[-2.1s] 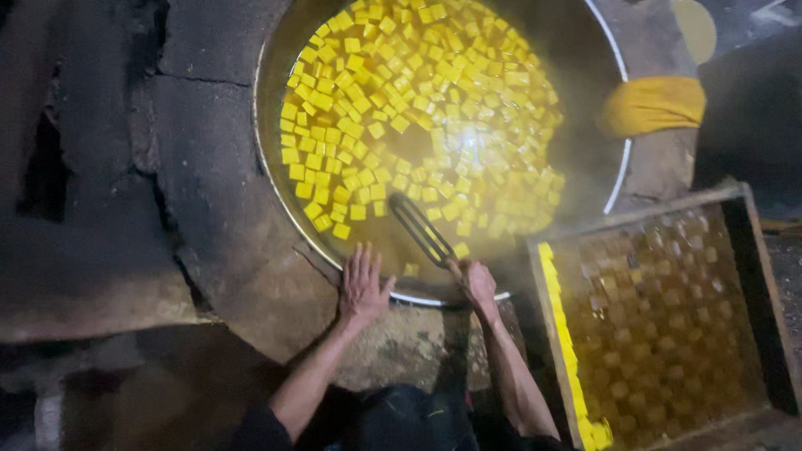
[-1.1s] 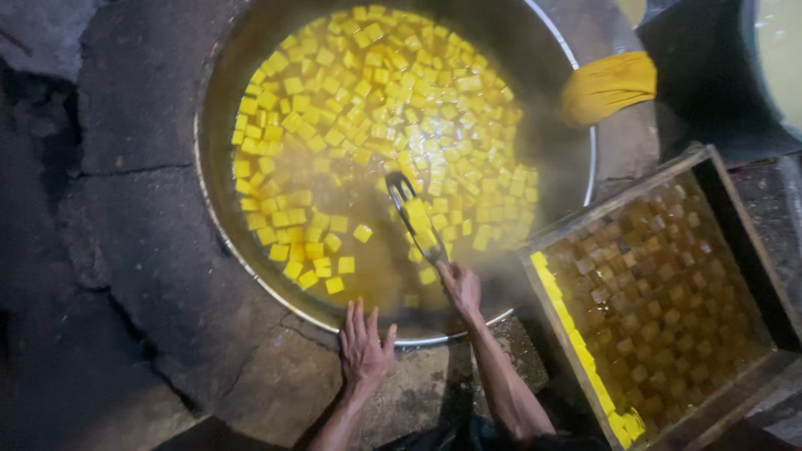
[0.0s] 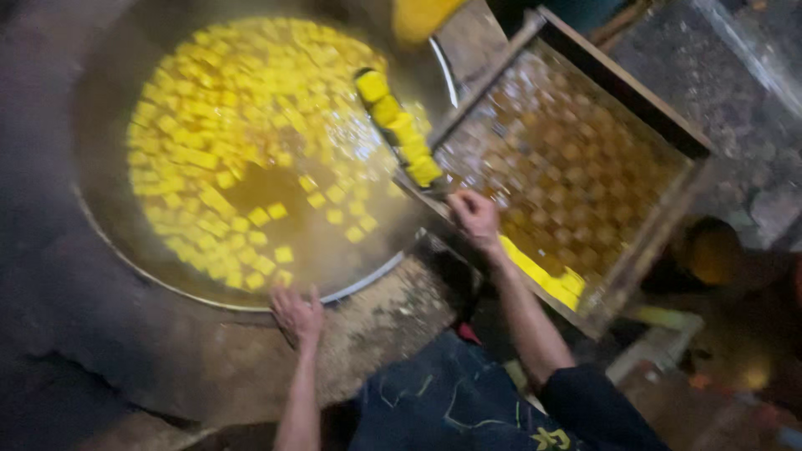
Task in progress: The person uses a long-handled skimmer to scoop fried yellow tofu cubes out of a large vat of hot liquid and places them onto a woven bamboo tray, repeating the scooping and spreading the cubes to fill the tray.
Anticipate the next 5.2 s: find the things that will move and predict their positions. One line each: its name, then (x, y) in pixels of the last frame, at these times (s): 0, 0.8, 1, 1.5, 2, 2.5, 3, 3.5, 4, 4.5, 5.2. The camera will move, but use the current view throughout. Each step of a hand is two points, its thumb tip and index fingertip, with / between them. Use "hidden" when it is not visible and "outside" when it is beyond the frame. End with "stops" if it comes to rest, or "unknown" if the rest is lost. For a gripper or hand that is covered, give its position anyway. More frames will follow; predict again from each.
long slotted metal skimmer: (403, 140) (483, 192) (497, 192) (540, 222) (521, 238) (518, 193) (330, 215) (340, 186) (295, 133) (315, 206) (274, 204)
scoop of yellow tofu cubes: (399, 129) (457, 184) (457, 184) (448, 176) (466, 195) stops
scoop of yellow tofu cubes: hidden hidden hidden hidden hidden hidden hidden hidden (287, 113) (326, 208) (280, 201)
left hand: (315, 281)/(290, 272) (372, 282)/(362, 275) (389, 279)/(380, 268) (498, 200)/(505, 189) (472, 194)/(483, 174) (375, 246)/(368, 231) (317, 288)/(292, 280) (328, 300)/(311, 292) (320, 296)/(307, 290) (319, 295)/(308, 289) (312, 293)/(299, 287)
right hand: (452, 198)/(449, 206) (506, 240)/(517, 236) (516, 245)/(525, 242) (560, 275)/(569, 271) (549, 294)/(558, 287) (531, 269)/(533, 267) (362, 236)/(377, 248) (358, 211)/(367, 224) (307, 151)/(319, 161) (344, 228)/(354, 236) (287, 224)/(295, 224)

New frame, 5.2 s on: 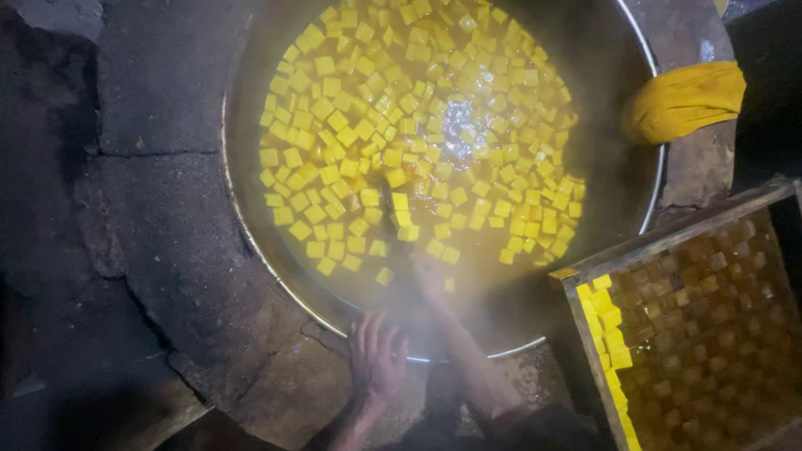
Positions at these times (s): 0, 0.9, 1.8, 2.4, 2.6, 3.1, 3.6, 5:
long slotted metal skimmer: (401, 213) (566, 276) (654, 416) outside outside (504, 265) (453, 226) outside
scoop of yellow tofu cubes: (401, 207) (552, 253) (621, 405) (613, 399) (635, 418) stops
left hand: (405, 341)/(394, 327) (389, 319)/(377, 305) (569, 390)/(574, 377) outside/(655, 443) outside/(664, 430) (439, 329)/(427, 305) (440, 340)/(426, 319) (636, 427)/(658, 421)
right hand: (407, 245)/(408, 243) (587, 352)/(585, 346) outside outside outside (526, 339)/(521, 332) (460, 251)/(462, 262) outside

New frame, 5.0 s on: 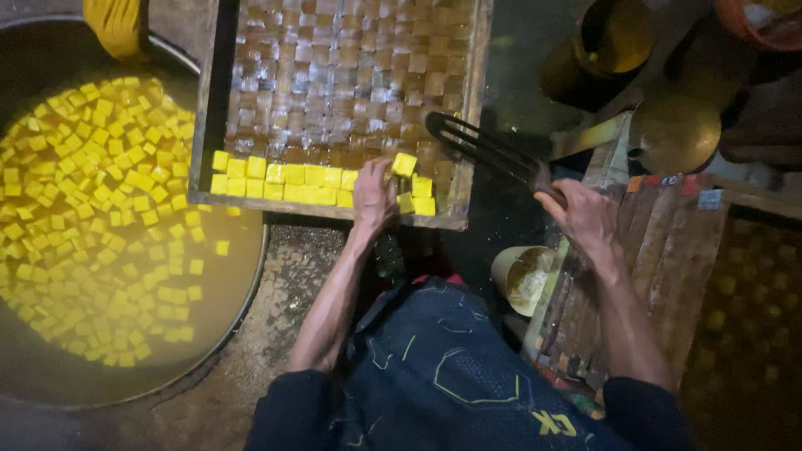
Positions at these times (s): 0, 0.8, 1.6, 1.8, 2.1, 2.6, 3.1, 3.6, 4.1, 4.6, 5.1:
long slotted metal skimmer: (494, 153) (417, 151) (204, 255) (162, 263) (129, 300) (189, 233) (98, 227) (144, 168) (286, 140) (289, 139) (272, 115)
scoop of yellow tofu cubes: hidden hidden hidden hidden (121, 302) (203, 231) (104, 220) (149, 162) (272, 133) (269, 146) (271, 143)
left hand: (392, 178)/(389, 157) (284, 258)/(274, 241) (226, 325)/(208, 327) (228, 327)/(213, 328) (227, 328)/(215, 328) (231, 327)/(216, 325) (232, 329)/(218, 327) (220, 328)/(204, 331) (238, 289)/(217, 286) (250, 308)/(229, 307) (233, 323)/(213, 325)
right hand: (538, 196)/(554, 189) (466, 200)/(466, 202) (223, 256)/(245, 243) (181, 261)/(196, 245) (162, 289)/(182, 282) (212, 242)/(240, 242) (139, 236)/(164, 236) (225, 187)/(240, 191) (333, 152)/(349, 145) (342, 164)/(352, 155) (329, 171)/(338, 162)

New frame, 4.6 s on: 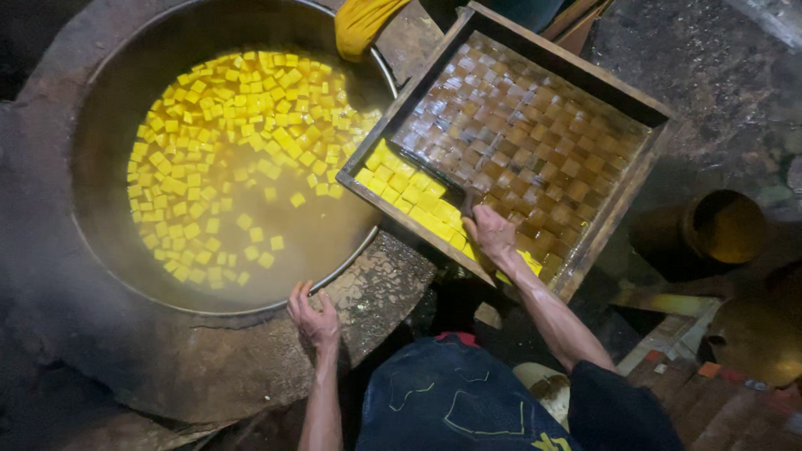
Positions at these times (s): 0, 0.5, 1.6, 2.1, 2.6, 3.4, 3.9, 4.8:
long slotted metal skimmer: (435, 177) (437, 154) (306, 182) (261, 142) (327, 133) (531, 230) (550, 228) (277, 216)
scoop of yellow tofu cubes: hidden hidden hidden (249, 123) (317, 111) (477, 211) hidden hidden
left hand: (323, 293)/(308, 283) (301, 298)/(285, 290) (299, 295)/(285, 288) (299, 294)/(284, 287) (287, 291)/(275, 287) (390, 222)/(384, 207) (452, 212)/(456, 196) (289, 296)/(261, 287)
right hand: (465, 218)/(476, 216) (457, 219)/(464, 215) (309, 189)/(326, 202) (280, 165)/(292, 176) (379, 185)/(383, 190) (556, 280)/(575, 284) (568, 290)/(578, 289) (286, 223)/(305, 217)

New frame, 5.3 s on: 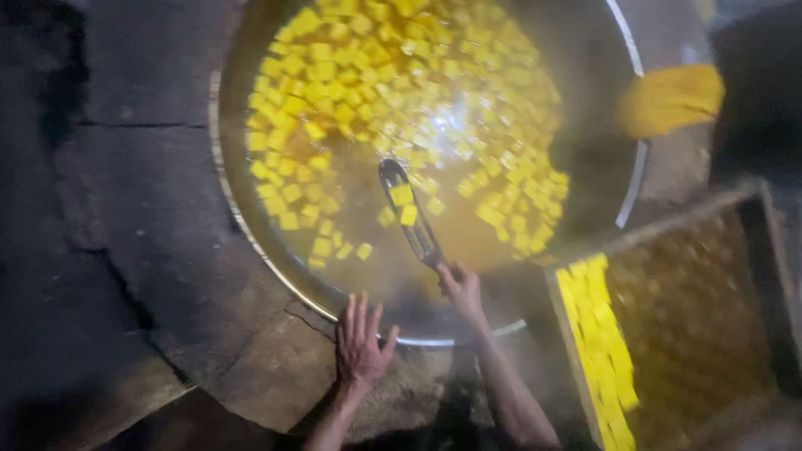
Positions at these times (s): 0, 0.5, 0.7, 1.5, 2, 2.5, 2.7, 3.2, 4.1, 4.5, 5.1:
long slotted metal skimmer: (412, 215) (440, 197) (441, 175) (410, 147) (564, 234) outside outside outside outside (556, 331) (381, 222)
scoop of yellow tofu cubes: (405, 204) (438, 186) (441, 158) (404, 131) (547, 209) (667, 437) (652, 447) (653, 449) (651, 429) (655, 447) hidden
left hand: (395, 328)/(378, 304) (391, 331)/(381, 310) (390, 329)/(381, 311) (385, 330)/(377, 313) (367, 320)/(356, 312) (495, 351)/(498, 340) (564, 378)/(570, 367) (643, 425)/(664, 419) (664, 427)/(681, 417) (414, 268)/(378, 253) (405, 318)/(383, 291)
right hand: (437, 261)/(436, 264) (441, 227)/(441, 238) (444, 214)/(440, 226) (412, 190)/(414, 189) (572, 321)/(565, 315) outside outside outside outside (578, 406)/(573, 393) (391, 240)/(404, 250)

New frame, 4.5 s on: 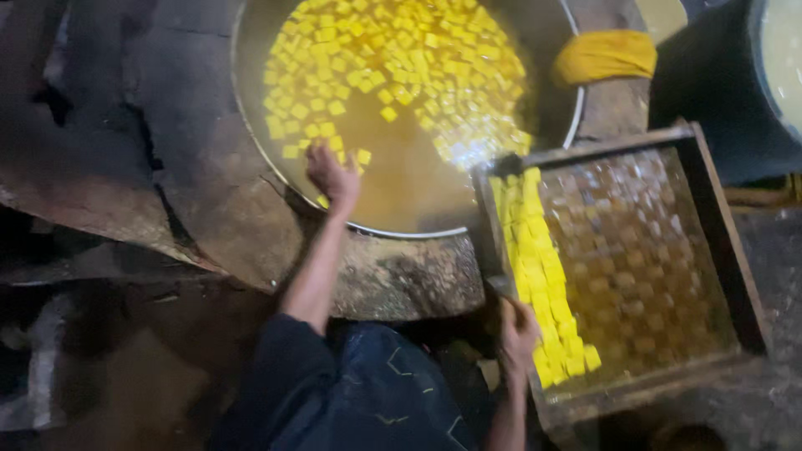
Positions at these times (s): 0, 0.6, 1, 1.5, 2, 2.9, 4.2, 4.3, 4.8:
long slotted metal skimmer: (490, 236) (358, 150) (332, 105) (405, 162) (374, 107) (584, 225) (416, 173) (420, 174) (381, 137)
scoop of yellow tofu cubes: hidden hidden (315, 87) (408, 165) (371, 105) (579, 208) (551, 200) stops
left hand: (363, 152)/(334, 131) (360, 212)/(346, 192) (360, 221)/(349, 204) (361, 222)/(352, 207) (357, 221)/(349, 207) (418, 226)/(417, 212) (359, 213)/(345, 184) (362, 217)/(346, 187) (360, 229)/(348, 202)
right hand: (505, 304)/(505, 298) (362, 160)/(375, 177) (350, 122)/(360, 135) (414, 190)/(423, 200) (393, 131)/(399, 143) (577, 271)/(583, 278) (435, 207)/(444, 218) (433, 198)/(447, 214) (382, 139)/(392, 144)

